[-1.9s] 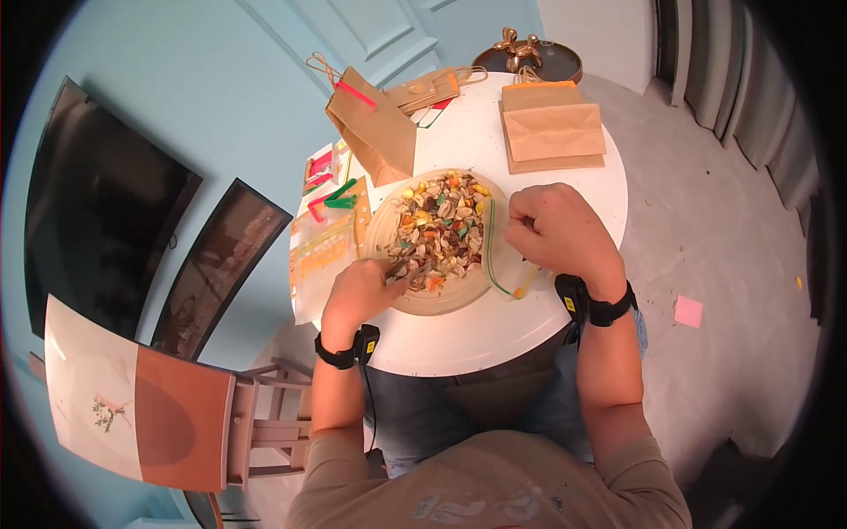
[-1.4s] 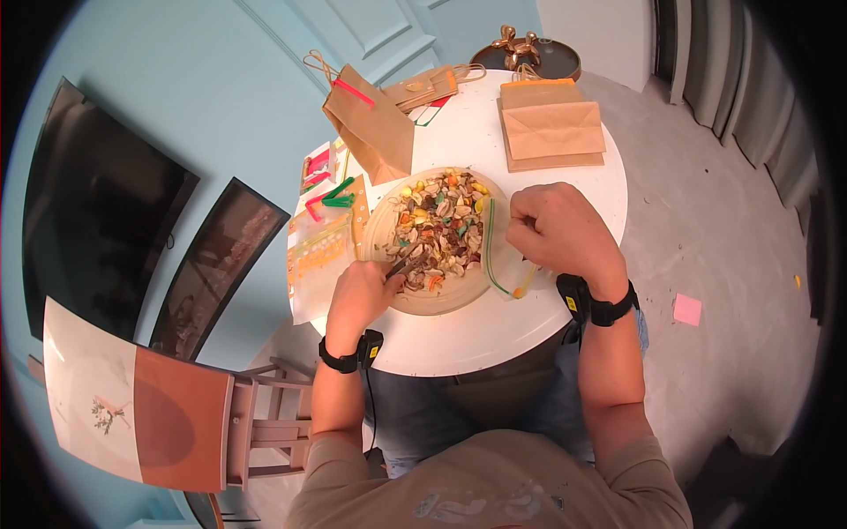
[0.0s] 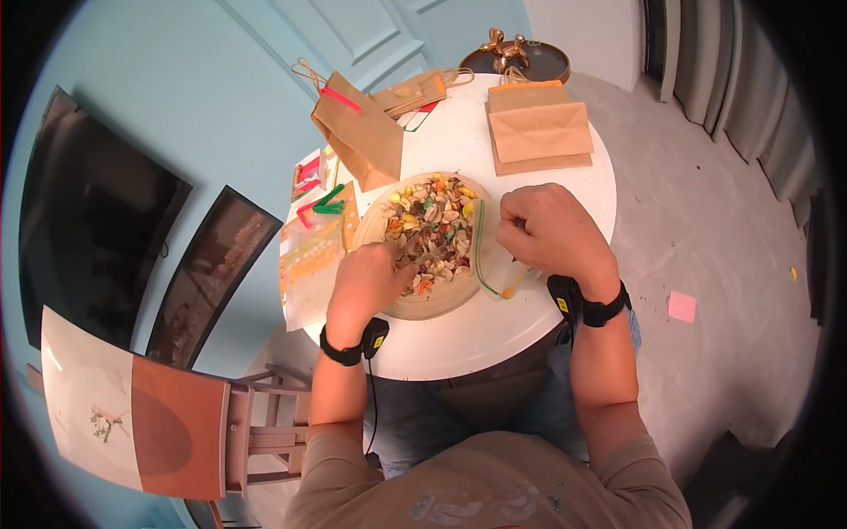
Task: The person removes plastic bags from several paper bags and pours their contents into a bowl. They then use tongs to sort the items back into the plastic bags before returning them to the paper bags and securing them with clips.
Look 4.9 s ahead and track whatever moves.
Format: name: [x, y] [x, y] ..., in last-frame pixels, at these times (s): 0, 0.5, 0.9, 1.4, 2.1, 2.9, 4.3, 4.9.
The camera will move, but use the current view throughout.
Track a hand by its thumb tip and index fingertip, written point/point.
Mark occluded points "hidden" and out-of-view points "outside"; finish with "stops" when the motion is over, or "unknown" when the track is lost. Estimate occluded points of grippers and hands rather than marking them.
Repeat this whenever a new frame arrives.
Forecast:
metal tongs: [414, 257] [412, 260] [401, 256] [441, 254] [413, 237] [397, 241] [395, 256] [390, 259]
left hand: [412, 269]/[394, 266] [411, 269]/[402, 271] [394, 274]/[386, 274] [441, 280]/[421, 273] [415, 244]/[396, 243] [394, 257]/[389, 257] [389, 270]/[376, 278] [387, 275]/[379, 274]

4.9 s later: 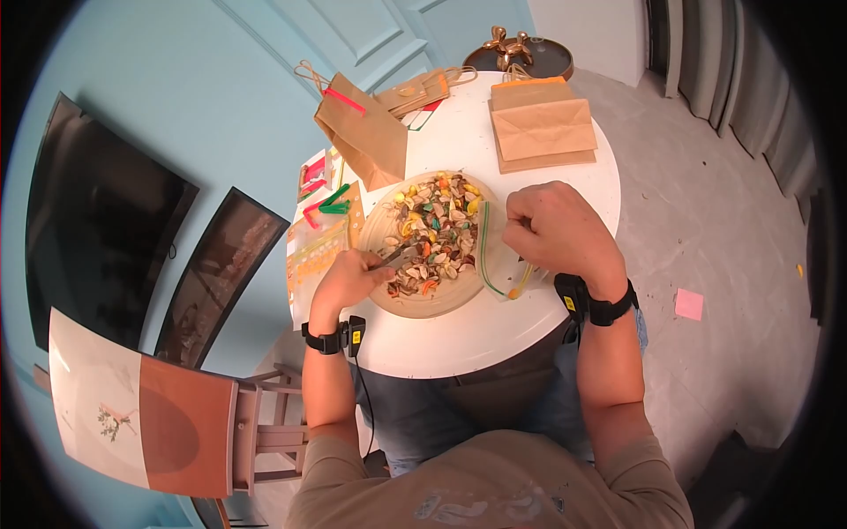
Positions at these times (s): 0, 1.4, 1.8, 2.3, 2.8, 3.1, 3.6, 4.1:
metal tongs: [394, 258] [435, 294] [366, 271] [394, 284] [411, 279] [408, 276] [412, 260] [416, 264]
left hand: [391, 274]/[384, 273] [426, 320]/[411, 296] [366, 289]/[349, 293] [387, 293]/[373, 296] [405, 291]/[397, 292] [399, 289]/[392, 290] [401, 279]/[390, 277] [415, 285]/[397, 267]

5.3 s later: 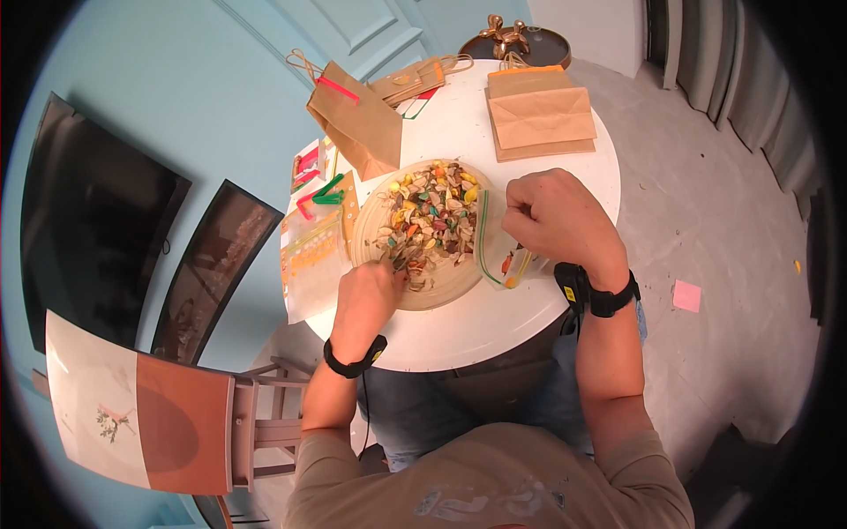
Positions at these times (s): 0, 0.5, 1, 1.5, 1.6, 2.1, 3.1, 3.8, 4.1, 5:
metal tongs: [396, 261] [397, 254] [452, 234] [360, 244] [371, 243] [407, 244] [390, 248] [449, 233] [378, 220] [412, 233]
left hand: [402, 274]/[387, 277] [393, 275]/[381, 275] [446, 261]/[428, 248] [348, 252]/[336, 272] [358, 252]/[346, 271] [401, 255]/[386, 256] [383, 260]/[375, 261] [437, 260]/[421, 247] [370, 236]/[357, 250] [407, 244]/[393, 255]

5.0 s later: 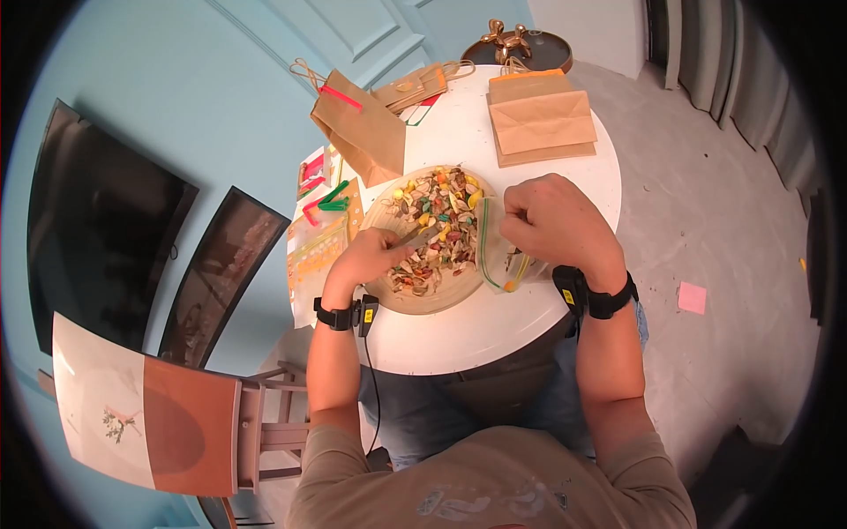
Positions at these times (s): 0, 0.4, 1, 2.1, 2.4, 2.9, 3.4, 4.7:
metal tongs: [414, 238] [403, 245] [408, 248] [391, 243] [354, 262] stops
clear zip bag with green and yellow seal: [504, 253] [505, 252] [499, 253] [516, 211] [509, 210] [473, 247] [443, 287] [438, 298]
left hand: [410, 249]/[397, 261] [401, 256]/[392, 264] [403, 263]/[393, 265] [396, 262]/[374, 261] [416, 269]/[388, 229] [451, 275]/[426, 267] [407, 289]/[371, 246] [426, 271]/[396, 232]
right hand: [515, 219]/[522, 225] [516, 218]/[524, 225] [511, 220]/[517, 226] [557, 176]/[562, 183] [542, 183]/[548, 190] [508, 231]/[514, 218] [486, 249]/[480, 222] [449, 262]/[446, 246]

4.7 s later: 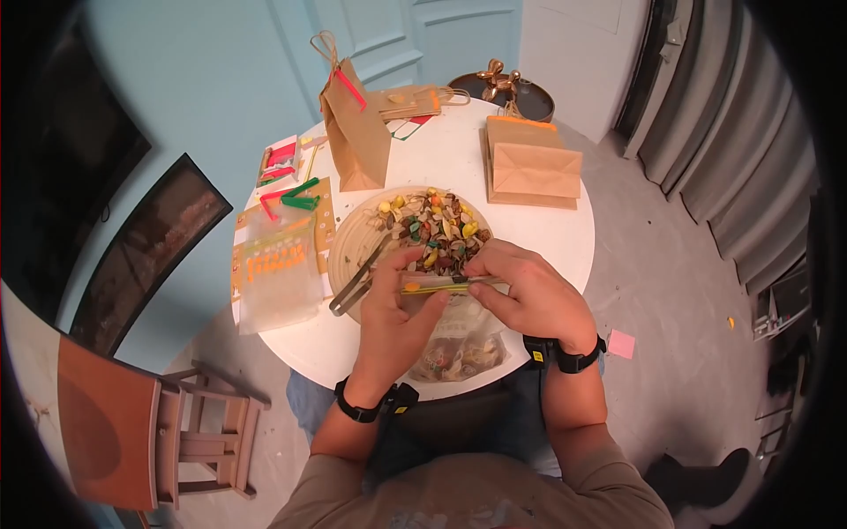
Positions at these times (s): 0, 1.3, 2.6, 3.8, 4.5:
clear zip bag with green and yellow seal: [455, 325] [458, 329] [459, 329] [459, 330] [480, 331]
left hand: [440, 295]/[416, 249] [447, 301]/[427, 252] [453, 302]/[432, 253] [453, 301]/[432, 252] [457, 310]/[431, 257]
right hand: [476, 290]/[473, 274] [480, 291]/[483, 282] [478, 294]/[478, 283] [475, 295]/[474, 283] [515, 308]/[510, 269]

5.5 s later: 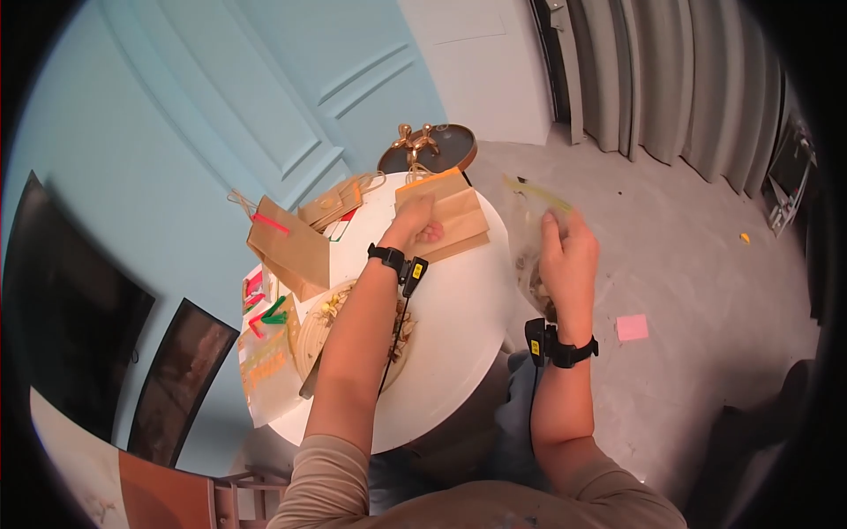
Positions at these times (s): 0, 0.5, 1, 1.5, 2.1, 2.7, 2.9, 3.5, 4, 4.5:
clear zip bag with green and yellow seal: [532, 242] [518, 257] [505, 335] hidden hidden hidden hidden hidden [376, 387] [288, 369]
brown paper bag with orange rim: [446, 212] [403, 187] [411, 305] [363, 346] [327, 414] [330, 485] [326, 458] [352, 430] [369, 427] [348, 455]
left hand: [431, 191]/[431, 203] [360, 215]/[360, 215] [353, 376]/[344, 371] [319, 399]/[310, 393] [313, 412]/[291, 386] [318, 440]/[292, 417] [303, 435]/[285, 427] [323, 430]/[317, 424] [359, 398]/[355, 388] [301, 423]/[292, 416]
right hand: [548, 216]/[555, 224] [547, 218]/[545, 209] [514, 223]/[482, 220] [449, 271]/[443, 283] [388, 364]/[388, 370] [329, 456]/[345, 453] [349, 420]/[368, 423] [388, 364]/[408, 375] [369, 362]/[392, 334] [300, 332]/[299, 305]

